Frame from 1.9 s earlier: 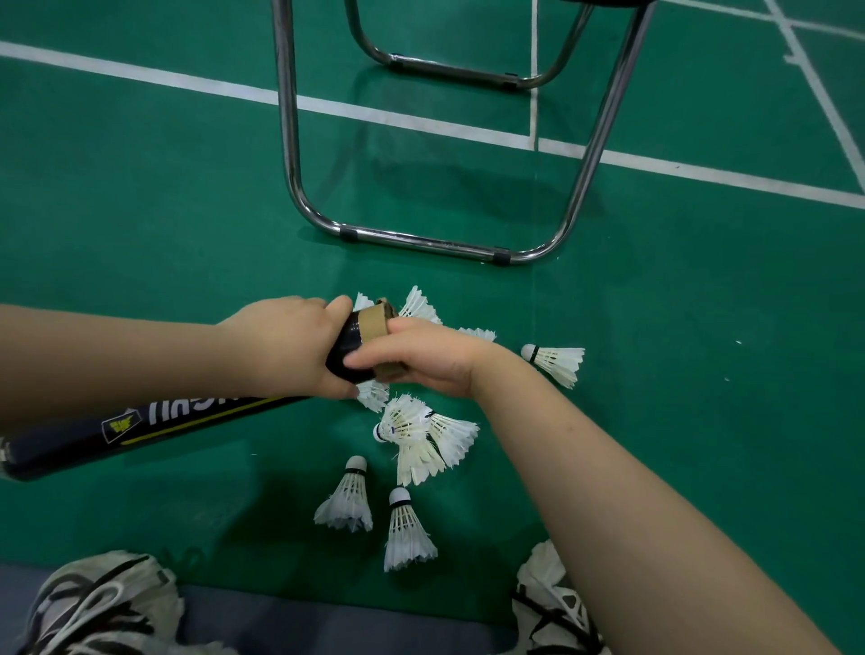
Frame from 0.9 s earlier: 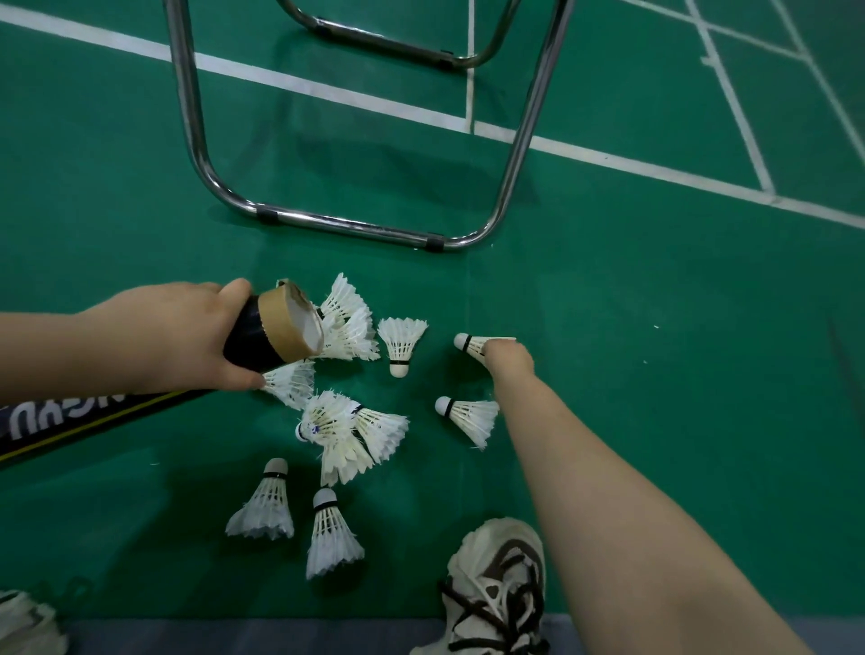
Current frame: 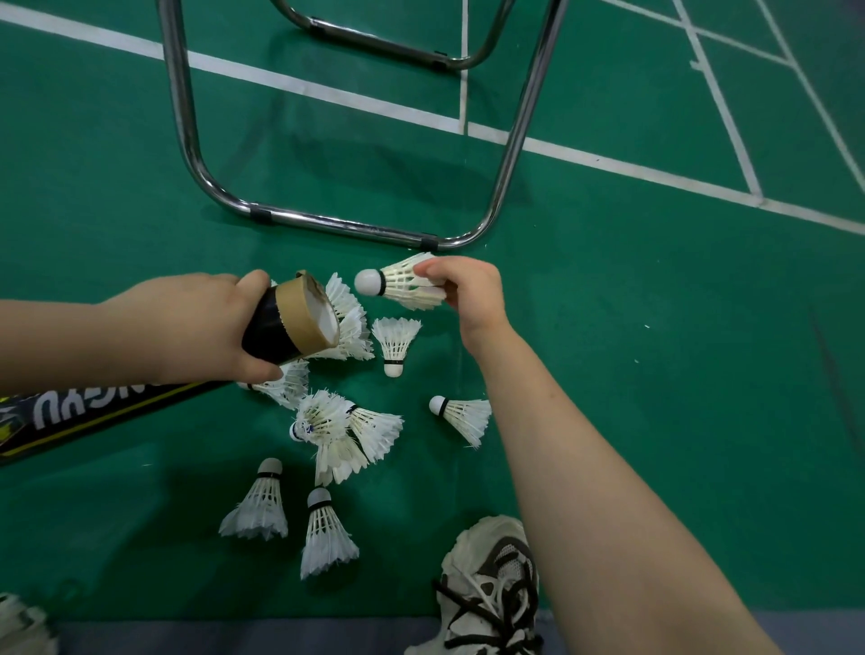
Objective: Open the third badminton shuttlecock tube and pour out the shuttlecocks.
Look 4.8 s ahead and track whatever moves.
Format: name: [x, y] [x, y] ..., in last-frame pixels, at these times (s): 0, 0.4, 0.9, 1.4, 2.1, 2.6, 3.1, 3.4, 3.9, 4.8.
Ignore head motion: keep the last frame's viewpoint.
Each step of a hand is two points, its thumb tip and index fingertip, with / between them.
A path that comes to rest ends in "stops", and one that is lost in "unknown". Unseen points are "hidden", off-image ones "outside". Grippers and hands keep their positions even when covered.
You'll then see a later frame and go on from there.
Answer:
black shuttlecock tube with tan taped rim: [115, 397] [113, 400] [129, 396] [169, 375] [197, 353] [187, 384] [139, 425] [128, 432] [105, 420] [50, 499]
white feather shuttlecock: [403, 282] [335, 316] hidden hidden hidden hidden hidden hidden hidden hidden
white feather shuttlecock: [338, 456] [338, 456] [338, 456] [338, 456] [338, 456] [338, 456] [338, 456] [345, 447] [399, 329] hidden
left hand: [285, 373]/[255, 310] [288, 378]/[256, 316] [315, 372]/[277, 310] [349, 359]/[310, 292] [356, 335]/[317, 274] [345, 365]/[309, 302] [318, 401]/[281, 337] [309, 404]/[271, 342] [297, 395]/[259, 333] [279, 462]/[248, 392]
right hand: [427, 279]/[414, 273] [335, 282]/[315, 295] [325, 321]/[311, 324] [416, 235]/[404, 255] [424, 406]/[417, 403] [373, 451]/[364, 445] [371, 470]/[369, 441] [339, 459]/[337, 421] [434, 317]/[432, 311] [253, 478]/[230, 446]

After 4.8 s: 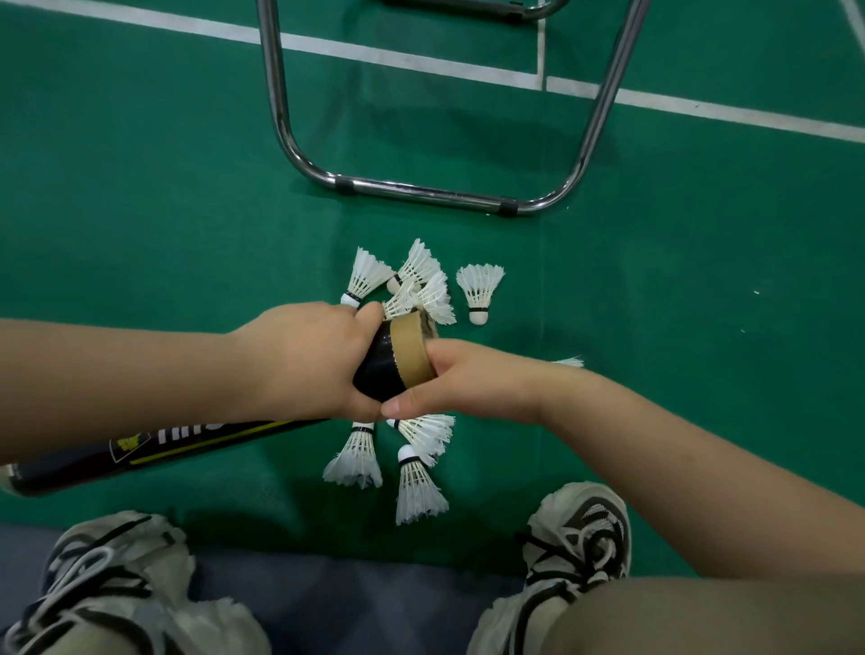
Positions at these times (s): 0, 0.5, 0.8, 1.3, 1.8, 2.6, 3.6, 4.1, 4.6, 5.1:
black shuttlecock tube with tan taped rim: [216, 424] [165, 452] [136, 445] [118, 408] [104, 370] [58, 370] outside outside outside outside
left hand: [394, 407]/[364, 342] [358, 427]/[330, 357] [329, 417]/[301, 347] [304, 378]/[269, 319] [288, 331]/[235, 270] [313, 294]/[230, 207] outside outside outside outside
right hand: [380, 416]/[355, 389] [356, 400]/[362, 391] [381, 335]/[366, 347] [447, 382]/[434, 365] [462, 348]/[449, 322] [527, 264]/[503, 223] outside outside outside outside

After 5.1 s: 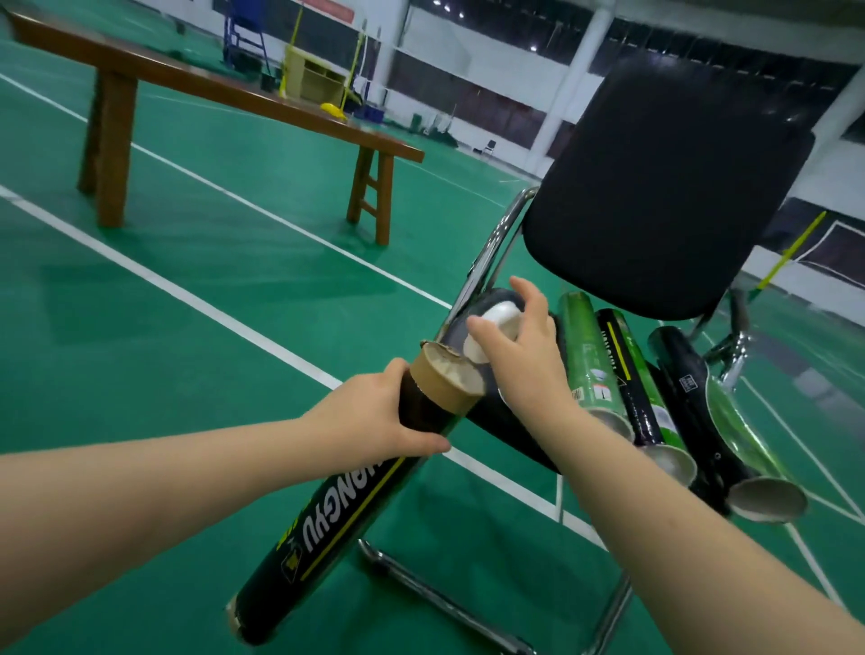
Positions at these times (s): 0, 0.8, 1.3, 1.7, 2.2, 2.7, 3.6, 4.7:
black shuttlecock tube with tan taped rim: [354, 489] outside outside outside outside outside outside outside
white plastic tube cap: [492, 331] [334, 539] [311, 539] [290, 540] [311, 529] [286, 532] [300, 595] outside
left hand: [452, 440]/[413, 391] [348, 642]/[332, 547] [320, 641]/[320, 518] [295, 506]/[322, 489] [317, 481]/[345, 481] [291, 487]/[326, 479] [329, 537]/[354, 552] outside
right hand: [474, 313]/[500, 278] [302, 549]/[332, 494] [275, 560]/[277, 503] [250, 569]/[283, 486] [262, 562]/[323, 470] [238, 568]/[302, 475] outside/[317, 538] outside

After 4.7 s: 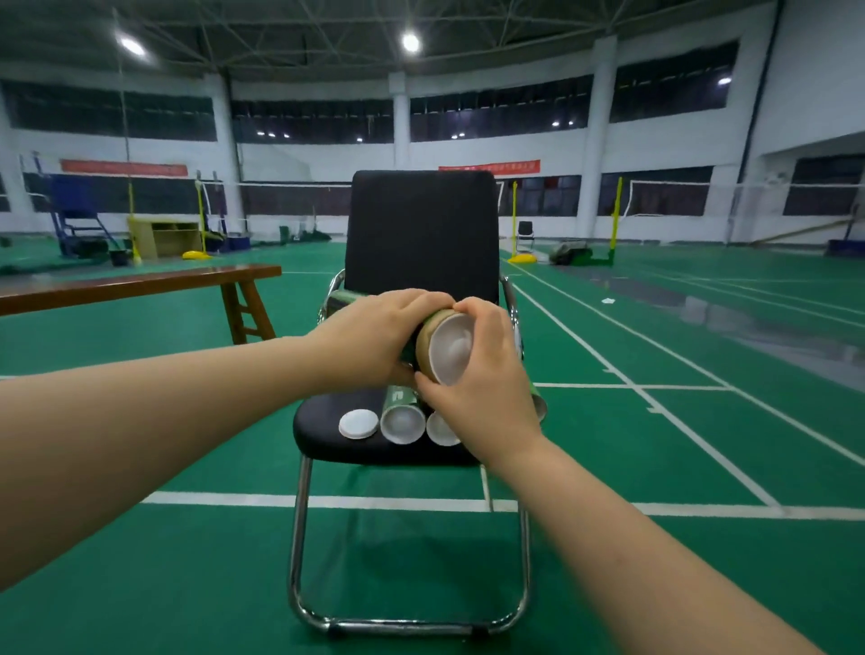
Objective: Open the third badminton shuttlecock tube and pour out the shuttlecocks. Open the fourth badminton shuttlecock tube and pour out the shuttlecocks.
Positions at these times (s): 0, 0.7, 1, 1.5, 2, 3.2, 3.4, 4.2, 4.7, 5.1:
black shuttlecock tube with tan taped rim: [399, 331] [483, 363] [477, 369] [480, 380] [478, 378] [507, 408] stops
dark grey and green shuttlecock tube: [537, 402] [537, 402] [537, 402] [537, 402] [537, 351] outside outside outside outside outside
white plastic tube cap: [453, 348] [486, 411] [477, 423] [487, 427] [486, 425] [509, 408] stops
white feather shuttlecock: hidden hidden hidden hidden hidden outside outside outside outside [349, 616]
left hand: [433, 377]/[456, 294] [483, 407]/[499, 347] [480, 435]/[492, 365] [489, 425]/[494, 377] [487, 426]/[490, 372] outside/[239, 580] outside/[251, 617] outside/[294, 643] outside/[290, 648] outside/[293, 639]
right hand: [418, 372]/[449, 306] [489, 405]/[492, 375] [478, 433]/[483, 389] [516, 441]/[505, 379] [529, 402]/[523, 373] outside/[217, 616] outside/[230, 645] [341, 642]/[341, 622] outside [359, 615]/[361, 637]

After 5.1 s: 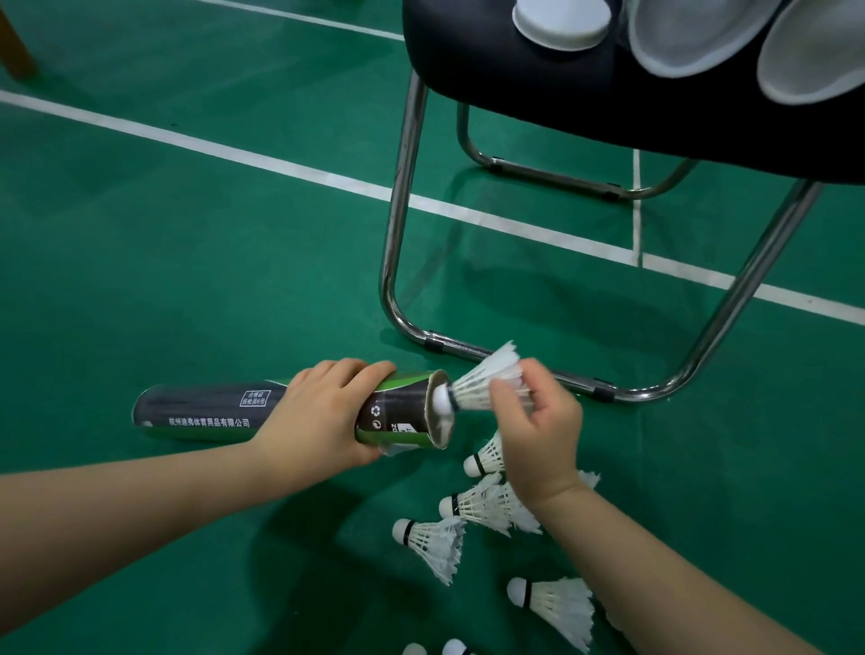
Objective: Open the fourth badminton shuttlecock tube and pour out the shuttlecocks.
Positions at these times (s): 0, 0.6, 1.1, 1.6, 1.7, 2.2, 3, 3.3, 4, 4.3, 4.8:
dark grey and green shuttlecock tube: [291, 411] [317, 422] [321, 421] [321, 428] [328, 435] [347, 438] [355, 446] [365, 435] [362, 433] [356, 437] [354, 434]
white feather shuttlecock: [487, 458] [487, 458] [551, 405] hidden hidden hidden hidden hidden hidden hidden hidden
white feather shuttlecock: [588, 481] [588, 481] [588, 481] [588, 481] [588, 481] [569, 501] hidden hidden hidden hidden hidden
white feather shuttlecock: [518, 506] [518, 506] [518, 506] [518, 506] [518, 506] [518, 506] [518, 506] [518, 506] [585, 439] hidden hidden
left hand: [391, 452]/[391, 370] [423, 460]/[415, 382] [424, 456]/[424, 376] [423, 472]/[424, 392] [433, 485]/[438, 401] [458, 469]/[460, 385] [465, 488]/[469, 400] [476, 467]/[476, 380] [476, 463]/[475, 379] [470, 472]/[469, 386] [466, 461]/[463, 374]
right hand: [494, 381]/[494, 409] [521, 432]/[540, 420] [560, 404]/[559, 421] [429, 449]/[407, 446] [437, 458]/[419, 450] [565, 483]/[568, 488] [483, 445]/[456, 458] [576, 411]/[558, 426] [605, 433]/[599, 447] [511, 403]/[488, 446] [543, 429]/[539, 457]

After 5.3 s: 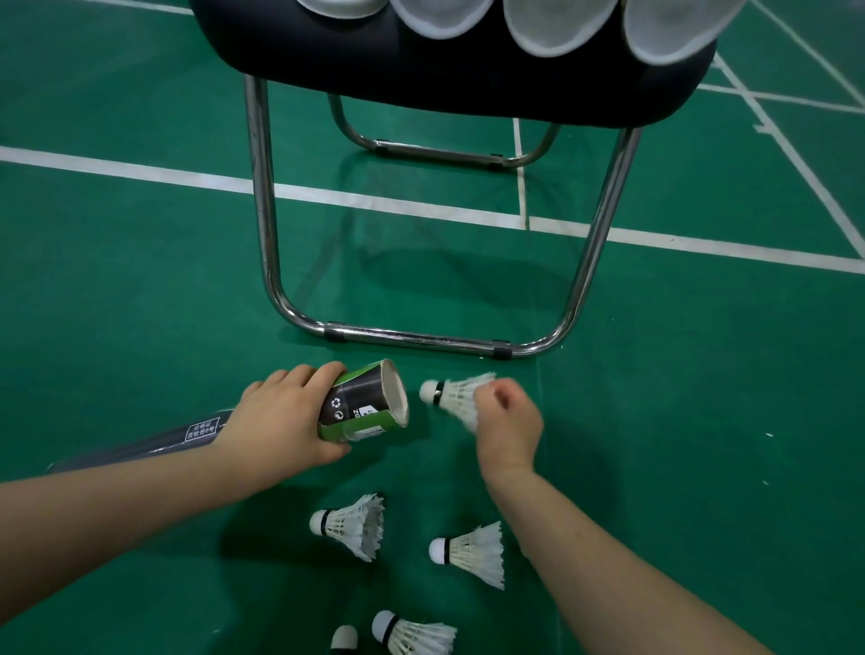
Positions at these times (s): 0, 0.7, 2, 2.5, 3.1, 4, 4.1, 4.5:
dark grey and green shuttlecock tube: [230, 432] [221, 458] [237, 436] [318, 457] [310, 490] [288, 524] [290, 532] [317, 525]
white feather shuttlecock: [472, 552] [472, 552] [472, 552] [472, 552] [480, 533] hidden hidden hidden
left hand: [357, 435]/[347, 356] [358, 473]/[357, 386] [344, 448]/[330, 354] [412, 478]/[399, 374] [392, 521]/[389, 422] [425, 558]/[427, 456] [426, 565]/[428, 461] [426, 528]/[414, 438]
right hand: [480, 393]/[475, 403] [335, 439]/[321, 440] [343, 363]/[338, 403] [484, 380]/[462, 406] [492, 519]/[504, 514] [439, 564]/[415, 516] [442, 591]/[411, 546] [558, 475]/[546, 472]

